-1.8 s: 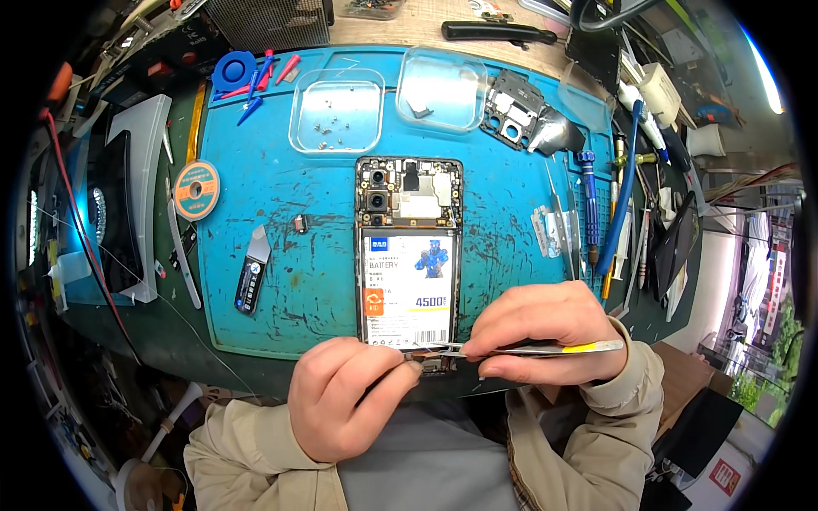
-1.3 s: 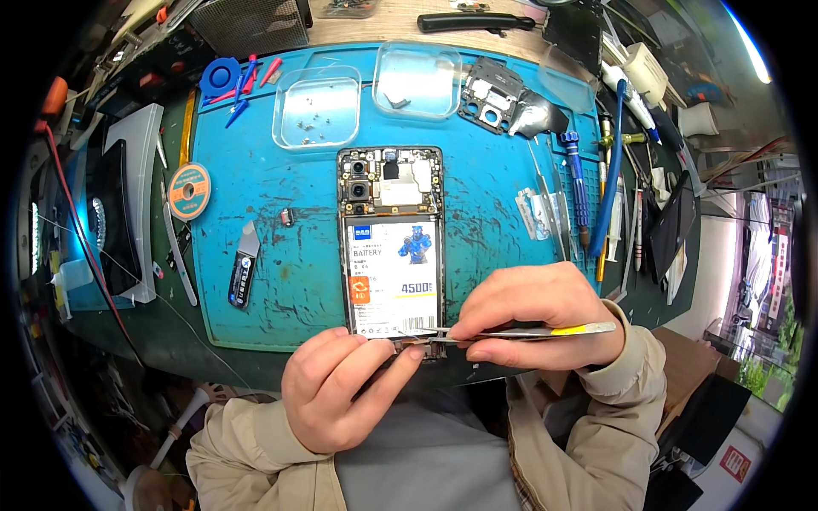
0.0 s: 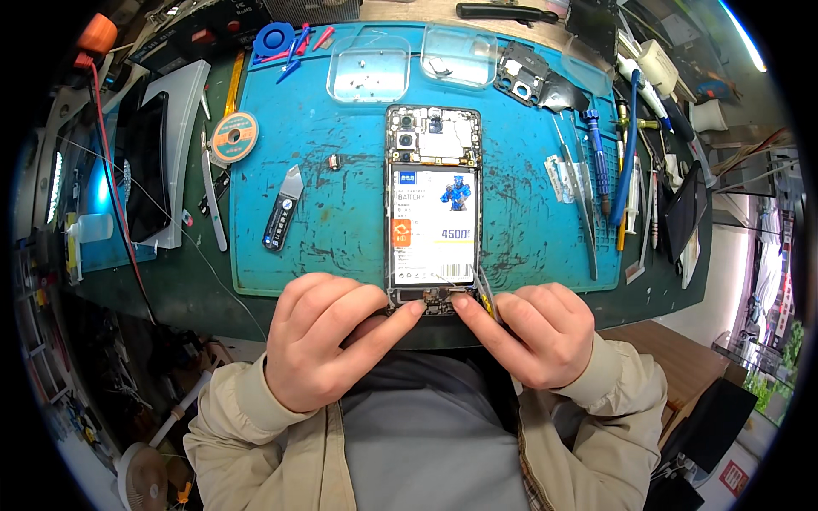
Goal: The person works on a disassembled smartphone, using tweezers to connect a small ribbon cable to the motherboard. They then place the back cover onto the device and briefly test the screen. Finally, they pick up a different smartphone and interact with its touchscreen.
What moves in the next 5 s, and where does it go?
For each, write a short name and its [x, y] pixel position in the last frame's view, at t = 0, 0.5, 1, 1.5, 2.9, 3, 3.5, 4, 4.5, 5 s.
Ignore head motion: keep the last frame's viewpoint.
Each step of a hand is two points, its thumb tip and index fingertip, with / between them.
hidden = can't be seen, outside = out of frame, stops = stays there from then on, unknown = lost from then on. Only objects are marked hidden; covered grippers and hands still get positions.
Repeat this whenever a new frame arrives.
opened smartphone with exposed battery: [433, 212] [433, 212] [433, 212] [433, 212] [433, 212] [433, 212] [435, 208] [357, 118] [355, 68] [366, 74]
metal tweezers with yellow label: [487, 299] [486, 301] [482, 309] [469, 312] [557, 294] [542, 312] stops
left hand: [373, 333]/[409, 307] [383, 322]/[403, 290] [385, 318]/[423, 283] [380, 317]/[401, 302] [387, 325]/[417, 300] [386, 321]/[411, 287] [394, 331]/[428, 338] [404, 270]/[387, 188] [396, 176]/[375, 116] [400, 186]/[378, 119]
right hand: [499, 321]/[463, 298] [497, 320]/[465, 299] [495, 326]/[469, 297] [485, 324]/[470, 296] [560, 258]/[558, 216] [576, 245]/[565, 201] [494, 232]/[450, 234] [437, 175]/[408, 128] [450, 166]/[415, 130] [437, 189]/[415, 140]

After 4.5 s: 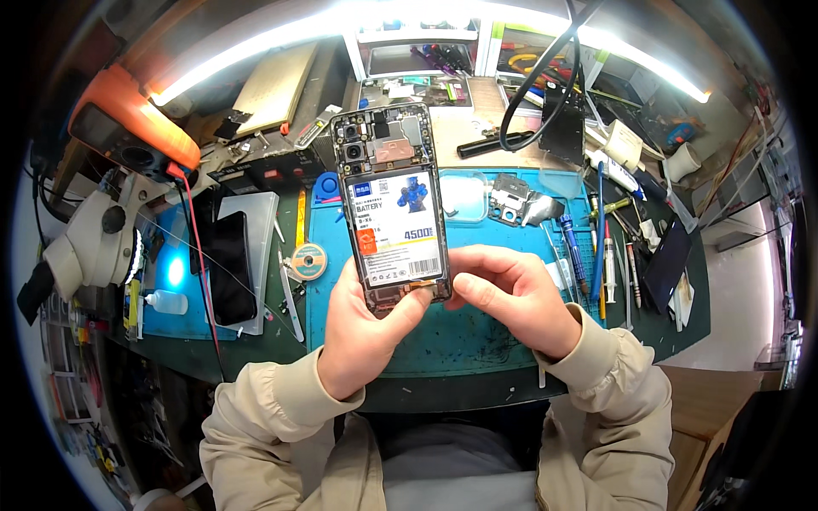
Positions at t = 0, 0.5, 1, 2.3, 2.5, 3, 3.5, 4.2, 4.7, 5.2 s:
opened smartphone with exposed battery: [391, 211] [398, 215] [397, 216] [399, 221] [398, 221] [403, 222] [400, 221] [403, 222] stops
left hand: [425, 293]/[409, 252] [428, 299]/[411, 253] [429, 302]/[409, 257] [424, 298]/[403, 255] [425, 299]/[404, 256] [426, 301]/[408, 255] [426, 305]/[407, 256] [430, 312]/[411, 259] stops
right hand: [458, 284]/[435, 259] [451, 298]/[436, 266] [451, 297]/[439, 266] [461, 291]/[434, 268] [461, 292]/[435, 269] [464, 291]/[438, 271] [459, 300]/[436, 274] [452, 308]/[440, 277] [450, 307]/[443, 279] [453, 305]/[446, 284]

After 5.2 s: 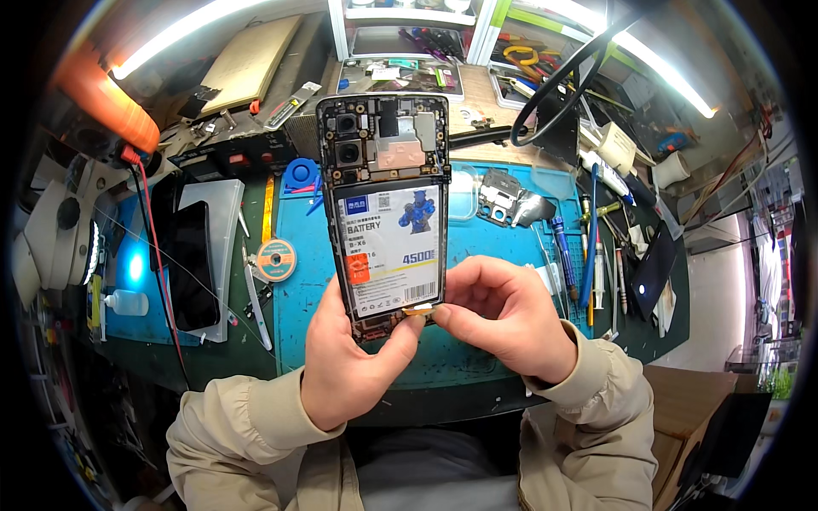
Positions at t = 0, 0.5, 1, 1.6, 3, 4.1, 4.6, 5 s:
opened smartphone with exposed battery: [387, 222] [381, 218] [385, 221] [384, 219] [436, 333] [441, 341] [453, 344] [449, 342]
left hand: [416, 325]/[391, 268] [412, 315]/[388, 262] [415, 319]/[392, 266] [414, 316]/[393, 264] [439, 329]/[446, 258] [425, 330]/[439, 254] [421, 346]/[450, 275] [420, 326]/[441, 267]
right hand: [439, 315]/[430, 291] [437, 314]/[425, 284] [438, 316]/[427, 289] [436, 314]/[428, 289] [501, 272]/[491, 231] [455, 328]/[472, 313] [449, 370]/[456, 372] [449, 364]/[457, 364]

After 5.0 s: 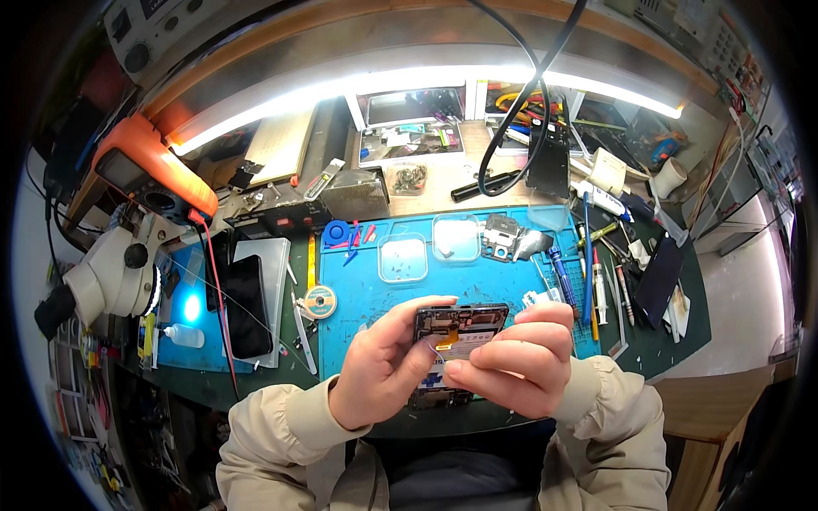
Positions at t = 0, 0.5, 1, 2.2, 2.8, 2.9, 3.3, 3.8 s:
left hand: [432, 345]/[446, 298] [421, 345]/[438, 304] [417, 340]/[433, 296] [419, 335]/[434, 295] [422, 337]/[436, 301] [423, 336]/[436, 300] [429, 332]/[439, 292] [416, 326]/[437, 298]
right hand: [455, 373]/[455, 368] [453, 373]/[450, 369] [468, 340]/[474, 299] [449, 333]/[455, 297] [449, 333]/[456, 301] [450, 332]/[458, 300] [454, 319]/[460, 292] [448, 320]/[460, 295]

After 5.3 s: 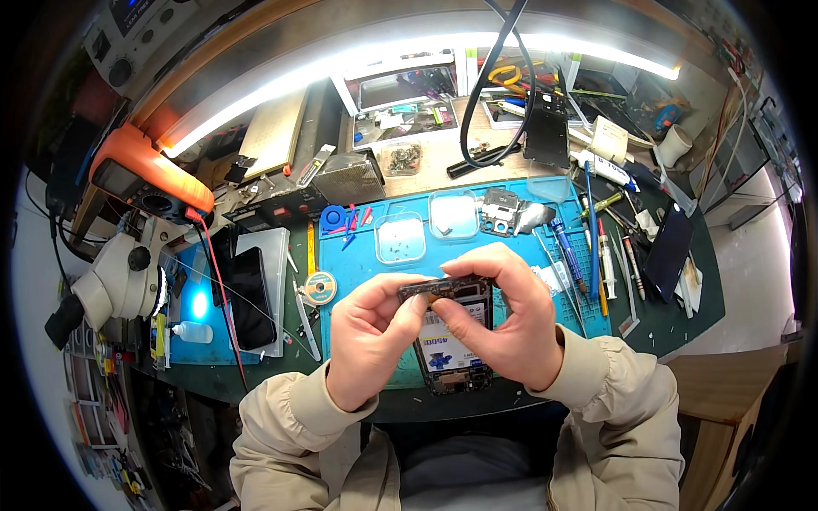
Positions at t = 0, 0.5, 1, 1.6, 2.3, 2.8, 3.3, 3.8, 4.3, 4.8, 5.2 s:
metal tweezers with yellow label: hidden [544, 381] [544, 381] [602, 298] [557, 275] [560, 275] [582, 246] [571, 293] [543, 302] [529, 306] [528, 308]
left hand: [419, 299]/[426, 279] [411, 272]/[428, 254] [451, 314]/[462, 291] [474, 357]/[491, 307] [485, 381]/[503, 334] [483, 377]/[503, 338] [496, 328]/[505, 312] [479, 351]/[507, 317] [480, 350]/[500, 320] stops
right hand: [444, 308]/[449, 269] [469, 263]/[457, 250] [540, 324]/[535, 295] [561, 303]/[548, 284] [530, 291]/[522, 298] [531, 297]/[526, 300] [549, 259]/[543, 265] [586, 301]/[565, 280] [545, 306]/[546, 297] stops

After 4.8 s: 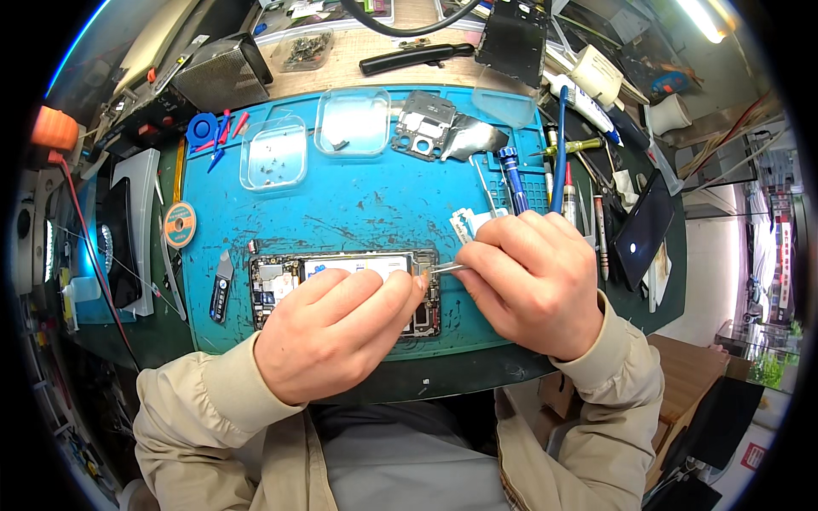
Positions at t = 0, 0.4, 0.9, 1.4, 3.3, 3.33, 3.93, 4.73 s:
metal tweezers with yellow label: [454, 267] [451, 269] [464, 272] [505, 203] [525, 253] [522, 255] [512, 266] [514, 266]
left hand: [383, 316]/[410, 281] [376, 314]/[405, 279] [386, 308]/[412, 263] [388, 287]/[421, 209] [387, 343]/[404, 303] [387, 343]/[404, 303] [386, 343]/[412, 302] [382, 341]/[413, 302]
right hand: [476, 266]/[483, 265] [472, 270]/[476, 264] [462, 278]/[466, 266] [509, 234]/[496, 194] [478, 269]/[471, 265] [477, 269]/[471, 266] [469, 282]/[461, 274] [467, 283]/[459, 277]

